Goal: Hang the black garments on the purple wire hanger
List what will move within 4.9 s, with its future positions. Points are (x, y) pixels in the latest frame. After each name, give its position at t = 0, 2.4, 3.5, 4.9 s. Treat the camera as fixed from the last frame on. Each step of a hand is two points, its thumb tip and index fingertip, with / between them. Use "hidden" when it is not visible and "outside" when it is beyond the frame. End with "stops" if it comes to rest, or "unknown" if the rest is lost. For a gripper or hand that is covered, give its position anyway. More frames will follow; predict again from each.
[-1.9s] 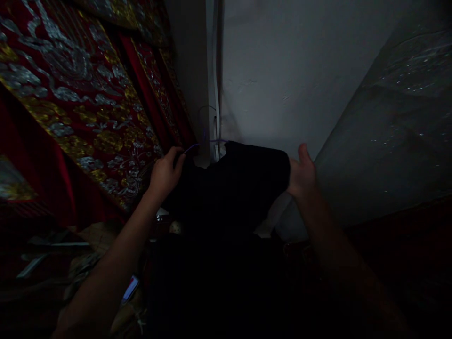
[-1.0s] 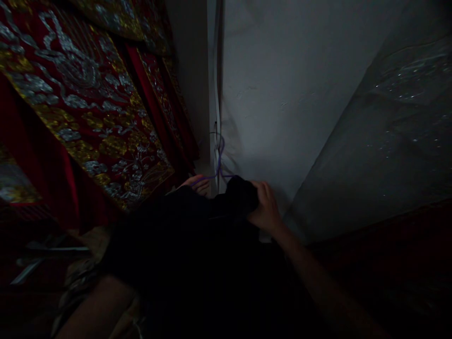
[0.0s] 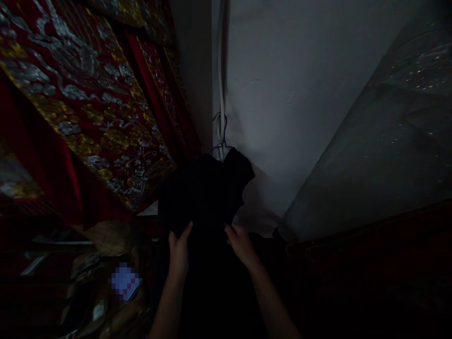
black short-sleeved garment: (208, 217) (216, 218) (216, 236) (237, 217)
right hand: (223, 224)/(227, 238) (227, 221)/(227, 233) (235, 177)/(234, 184) unknown

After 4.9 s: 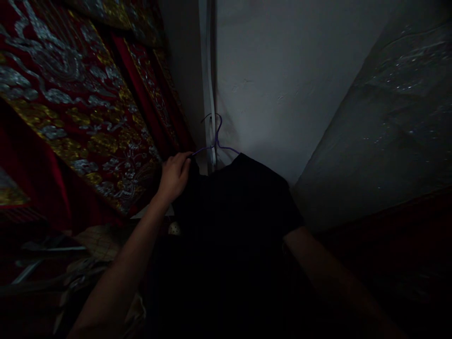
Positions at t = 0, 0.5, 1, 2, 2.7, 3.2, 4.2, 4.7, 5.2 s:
black short-sleeved garment: (230, 217) (235, 207) (195, 257) (220, 214) (217, 210) (219, 210) (220, 211) (211, 210) (213, 215)
purple wire hanger: (216, 151) (219, 143) (182, 188) (212, 151) stops
left hand: (189, 160)/(194, 155) (180, 156)/(184, 153) (195, 200)/(202, 207) (208, 217)/(210, 213) (211, 239)/(215, 233) (218, 240)/(221, 240) (219, 176)/(221, 172) (164, 157)/(165, 158) unknown

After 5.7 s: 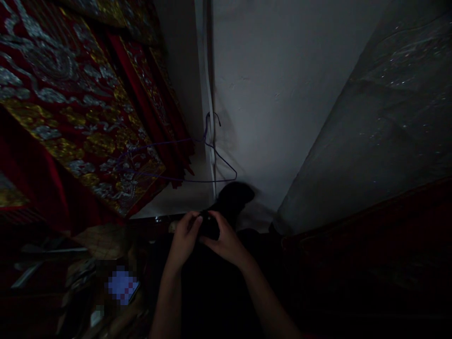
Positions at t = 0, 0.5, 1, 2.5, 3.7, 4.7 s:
black short-sleeved garment: (215, 231) (223, 238) (215, 232) (220, 205) (209, 224) (202, 213)
purple wire hanger: (198, 158) (198, 158) (198, 158) (210, 151) (230, 161) (216, 149)
left hand: (201, 217)/(202, 220) (209, 233)/(209, 241) (174, 214)/(174, 220) (178, 162)/(178, 163) unknown
right hand: (204, 236)/(206, 213) (229, 192)/(221, 189) (239, 174)/(247, 183) unknown

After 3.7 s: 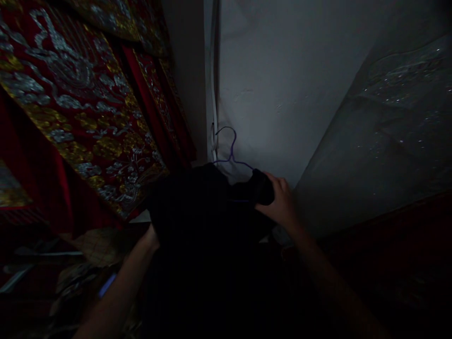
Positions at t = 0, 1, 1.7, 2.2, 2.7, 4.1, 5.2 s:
black short-sleeved garment: (208, 231) (202, 219) (214, 214) (212, 211) (219, 217) (218, 263) (212, 227)
purple wire hanger: (232, 168) (218, 155) (218, 155) (218, 155) (218, 155) (218, 155) (225, 164)
right hand: (254, 201)/(262, 172) (219, 232)/(222, 243) (220, 241)/(221, 250) (231, 181)/(228, 186) (225, 181)/(224, 188) (224, 230)/(219, 232) (243, 193)/(239, 182)

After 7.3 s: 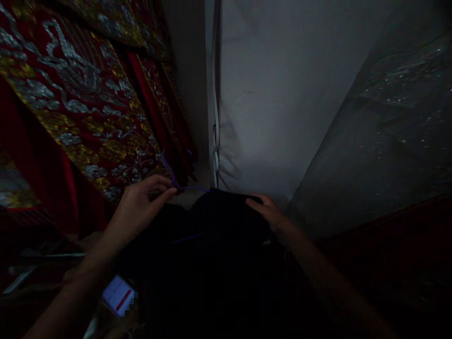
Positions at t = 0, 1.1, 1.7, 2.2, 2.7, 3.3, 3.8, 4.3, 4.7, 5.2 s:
black short-sleeved garment: (208, 250) (222, 209) (220, 214) (218, 214) (217, 215) (214, 211) (216, 216) (209, 220) (213, 228) (228, 253)
purple wire hanger: (177, 188) (215, 158) stops
left hand: (178, 189)/(175, 188) (216, 243)/(203, 227) (222, 248)/(225, 245) (221, 248)/(223, 249) (222, 248)/(226, 245) (221, 230)/(222, 232) (208, 171)/(209, 173) unknown
right hand: (243, 196)/(239, 199) (225, 232)/(227, 236) (225, 239)/(230, 251) (222, 236)/(225, 251) (224, 242)/(229, 253) (220, 167)/(220, 178) (219, 184)/(223, 193) (224, 223)/(224, 231) (197, 240)/(198, 222) (232, 216)/(224, 212)

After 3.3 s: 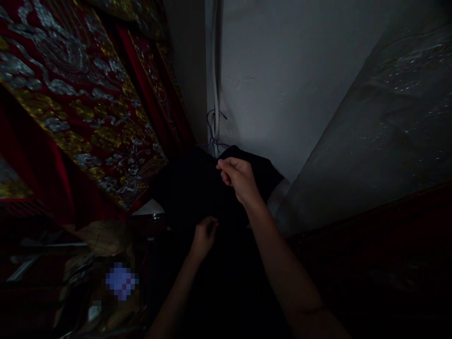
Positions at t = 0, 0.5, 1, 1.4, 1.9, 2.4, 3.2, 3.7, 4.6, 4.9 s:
black short-sleeved garment: (212, 202) (214, 207) (208, 211) (211, 219) (226, 243) (214, 228) (212, 216) (218, 210) (224, 207) (227, 199)
purple wire hanger: (215, 146) (215, 146) (215, 146) (215, 146) (215, 146) (215, 146) (219, 157) (218, 153) (213, 150) (205, 142)
left hand: (219, 221)/(220, 223) (206, 162)/(207, 164) unknown
right hand: (219, 158)/(219, 169) (217, 175)/(222, 185) (222, 214)/(222, 222) (196, 231)/(196, 214) (230, 208)/(222, 204) (242, 181)/(240, 185) (243, 179)/(248, 186) (264, 176)/(266, 159) (275, 161)/(259, 165) (304, 144)/(266, 160)

